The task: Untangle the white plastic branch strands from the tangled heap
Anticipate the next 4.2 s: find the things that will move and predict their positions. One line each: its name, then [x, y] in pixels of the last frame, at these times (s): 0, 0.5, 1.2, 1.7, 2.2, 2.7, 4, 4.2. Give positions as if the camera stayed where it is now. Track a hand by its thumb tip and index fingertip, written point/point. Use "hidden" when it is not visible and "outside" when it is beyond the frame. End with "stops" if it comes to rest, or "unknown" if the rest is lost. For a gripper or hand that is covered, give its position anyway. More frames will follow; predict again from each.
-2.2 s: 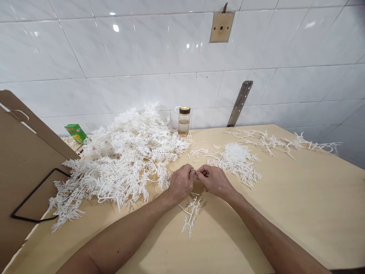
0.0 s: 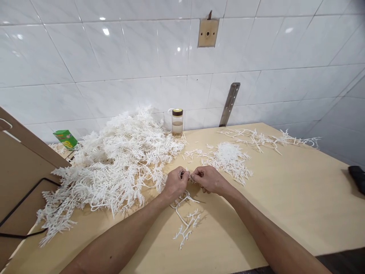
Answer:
left hand: [188, 172]/[187, 178] [187, 171]/[186, 177] [189, 169]/[189, 176] [189, 173]/[189, 178] [189, 166]/[192, 176] [183, 162]/[189, 170] [184, 156]/[192, 159] [186, 157]/[193, 164]
right hand: [193, 177]/[195, 182] [198, 172]/[197, 175] [193, 175]/[193, 179] [194, 182]/[195, 186] [203, 166]/[204, 167] [214, 154]/[215, 158] [196, 177]/[194, 179] [198, 179]/[197, 180]

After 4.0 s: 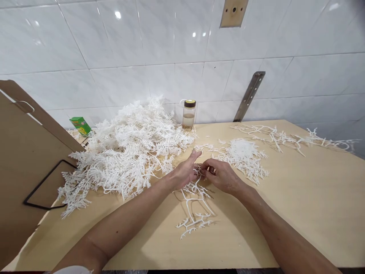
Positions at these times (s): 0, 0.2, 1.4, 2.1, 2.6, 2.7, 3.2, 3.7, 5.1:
stripped white plastic branch: [194, 205] [194, 203] [213, 187] [199, 177] [195, 180] [193, 188] [219, 170] [203, 173] hidden
left hand: [196, 149]/[202, 152] [197, 149]/[203, 157] [185, 154]/[184, 157] [192, 154]/[188, 153] [189, 156]/[186, 153] [190, 158]/[188, 155] [195, 155]/[189, 160] [197, 158]/[193, 156] [183, 160]/[185, 160]
right hand: [206, 172]/[203, 173] [208, 174]/[207, 174] [201, 170]/[201, 173] [199, 169]/[196, 172] unknown

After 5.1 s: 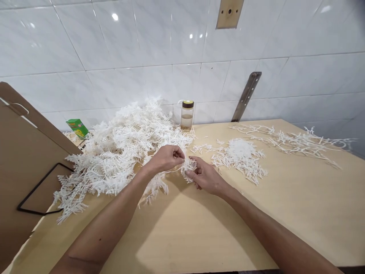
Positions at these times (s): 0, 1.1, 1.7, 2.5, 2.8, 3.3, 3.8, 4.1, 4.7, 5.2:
leafy white plastic branch: [186, 167] [206, 154] [206, 155] [201, 161] [201, 159] [208, 159] [201, 179] [202, 180] [200, 182] [195, 183]
tangled clump of white plastic branches: [155, 186] [170, 192] [177, 196] [176, 191] [180, 197] [183, 209] stops
left hand: [182, 161]/[183, 161] [161, 161]/[166, 159] [177, 158]/[176, 157] [163, 153]/[161, 155] [172, 154]/[167, 147] [191, 173]/[188, 168] [191, 164]/[185, 171] [190, 162]/[191, 158] [186, 170]/[186, 175] [184, 164]/[182, 169]
right hand: [187, 172]/[188, 160] [217, 155]/[219, 155] [214, 151]/[217, 154] [210, 155]/[209, 153] [212, 154]/[211, 153] [221, 156]/[216, 150] [199, 171]/[203, 173] [200, 167]/[203, 172] [200, 167]/[201, 171] [198, 165]/[201, 172]

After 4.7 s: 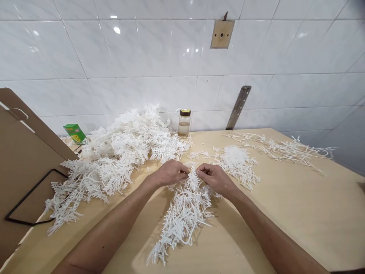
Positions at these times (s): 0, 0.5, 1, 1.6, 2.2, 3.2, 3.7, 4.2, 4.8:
leafy white plastic branch: [197, 189] [193, 189] [194, 187] [193, 185] [191, 182] [193, 182] [203, 168] [201, 171] [212, 181]
tangled clump of white plastic branches: [181, 217] [182, 216] [183, 216] [184, 208] [177, 197] [159, 152] [135, 159] [156, 170] [160, 185]
left hand: [184, 176]/[184, 182] [181, 170]/[179, 175] [190, 172]/[191, 177] [182, 165]/[182, 169] [174, 144]/[172, 151] [141, 126]/[141, 130] [116, 125]/[120, 129] [158, 140]/[156, 137] [169, 167]/[168, 164]
right hand: [197, 173]/[198, 177] [195, 172]/[199, 178] [196, 170]/[197, 176] [199, 168]/[200, 172] [195, 193]/[190, 181] [201, 176]/[199, 177] [217, 170]/[213, 171] [209, 164]/[207, 165] [212, 172]/[211, 171]

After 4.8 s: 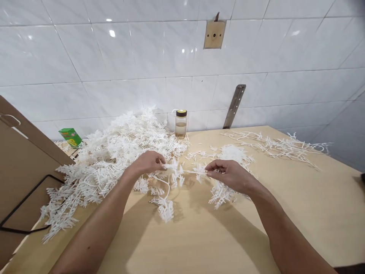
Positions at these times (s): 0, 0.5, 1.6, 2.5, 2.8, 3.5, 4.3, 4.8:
leafy white plastic branch: [209, 181] [213, 174] [229, 169] [214, 172] [213, 167] [227, 154] [235, 155] [198, 171]
tangled clump of white plastic branches: [157, 187] [152, 182] [126, 173] hidden hidden hidden hidden hidden
left hand: [166, 169]/[165, 165] [159, 163]/[158, 166] [148, 163]/[136, 160] [179, 179]/[184, 177] [166, 170]/[162, 176] [200, 178]/[190, 164] [223, 169]/[219, 162] [166, 158]/[167, 159]
right hand: [208, 172]/[208, 171] [220, 158]/[221, 158] [235, 151]/[238, 150] [226, 156]/[228, 155] [227, 153]/[229, 153] [248, 144]/[252, 144] [250, 143]/[253, 144] [208, 159]/[206, 158]

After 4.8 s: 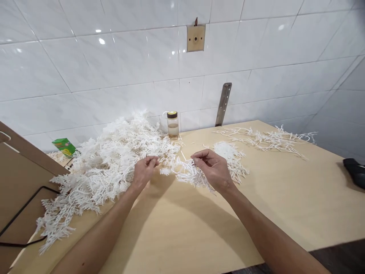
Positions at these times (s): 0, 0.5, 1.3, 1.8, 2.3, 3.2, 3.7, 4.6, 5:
leafy white plastic branch: [188, 170] [186, 177] [171, 193] [169, 189] [170, 194] [170, 194] [170, 194] [172, 198] [172, 198]
left hand: [158, 160]/[160, 160] [186, 160]/[181, 169] [177, 167]/[174, 166] [176, 162]/[178, 161] [179, 167]/[182, 168] [184, 166]/[188, 168] [185, 165]/[187, 167] [184, 170]/[186, 173] [185, 168]/[188, 170]
right hand: [195, 158]/[195, 157] [187, 166]/[187, 163] [177, 184]/[177, 183] [190, 162]/[191, 166] [193, 164]/[192, 164] [193, 163]/[192, 161] [194, 164]/[193, 165] [211, 155]/[210, 156] [193, 164]/[191, 167]

